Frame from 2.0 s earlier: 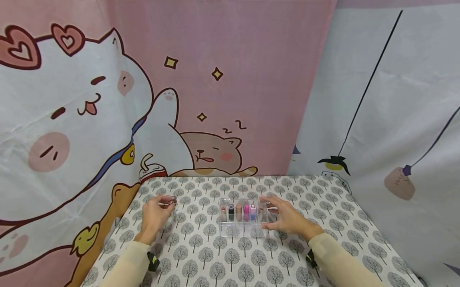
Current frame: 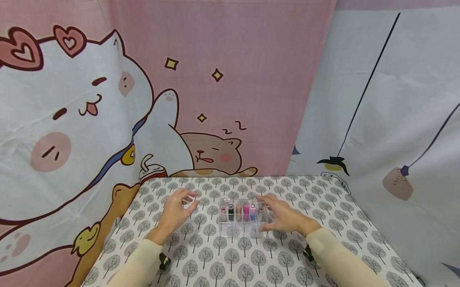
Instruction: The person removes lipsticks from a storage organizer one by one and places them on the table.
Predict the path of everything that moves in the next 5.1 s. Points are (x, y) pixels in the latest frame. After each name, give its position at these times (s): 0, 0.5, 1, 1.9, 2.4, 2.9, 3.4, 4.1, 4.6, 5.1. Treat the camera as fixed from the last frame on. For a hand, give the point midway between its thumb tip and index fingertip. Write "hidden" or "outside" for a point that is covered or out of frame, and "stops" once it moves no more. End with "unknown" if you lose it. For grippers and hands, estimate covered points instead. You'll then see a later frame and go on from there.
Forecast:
beige lipstick with clear cap: (224, 214) (224, 214) (224, 214) (223, 213) (223, 212) (223, 211) (223, 209) (223, 206) (223, 204) (221, 202)
left hand: (203, 200) (224, 206) (229, 208) (230, 210) (230, 210) (229, 206) (229, 203) (228, 197) (227, 196) (222, 195)

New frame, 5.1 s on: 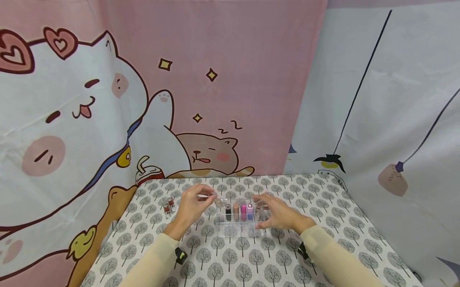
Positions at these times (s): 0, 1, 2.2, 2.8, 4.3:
beige lipstick with clear cap: (218, 203) (202, 205) (179, 214) (170, 218) (167, 218)
left hand: (219, 195) (204, 199) (180, 207) (172, 212) (170, 209)

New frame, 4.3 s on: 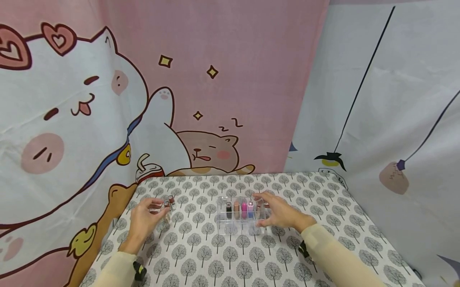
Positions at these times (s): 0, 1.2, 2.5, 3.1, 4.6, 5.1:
left hand: (170, 207) (185, 201) (215, 202) (225, 202) (236, 207) (236, 207)

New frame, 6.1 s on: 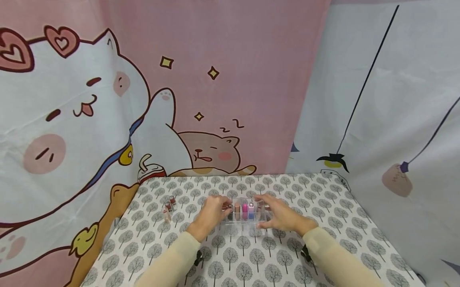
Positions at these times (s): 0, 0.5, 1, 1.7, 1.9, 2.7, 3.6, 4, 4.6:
black lipstick: (230, 212) (230, 211) (230, 209) (230, 208) (230, 208) (224, 206) (205, 204) (196, 205) (184, 209)
left hand: (237, 208) (237, 207) (237, 207) (236, 203) (235, 202) (229, 200) (207, 198) (198, 200) (186, 203)

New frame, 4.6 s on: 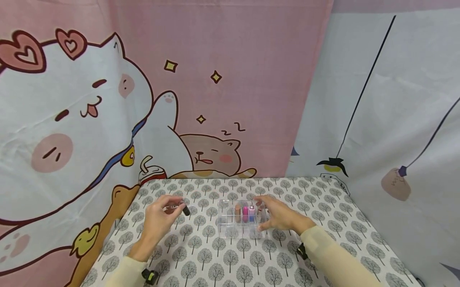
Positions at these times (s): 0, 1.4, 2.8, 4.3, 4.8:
black lipstick: (185, 210) (166, 224) stops
left hand: (187, 204) (168, 216) (168, 220) (173, 210) (181, 208)

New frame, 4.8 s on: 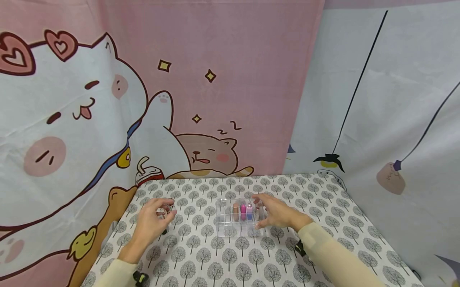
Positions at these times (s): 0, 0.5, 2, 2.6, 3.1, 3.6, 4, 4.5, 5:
left hand: (179, 208) (191, 204) (230, 203) (240, 203) (241, 204) (242, 207) stops

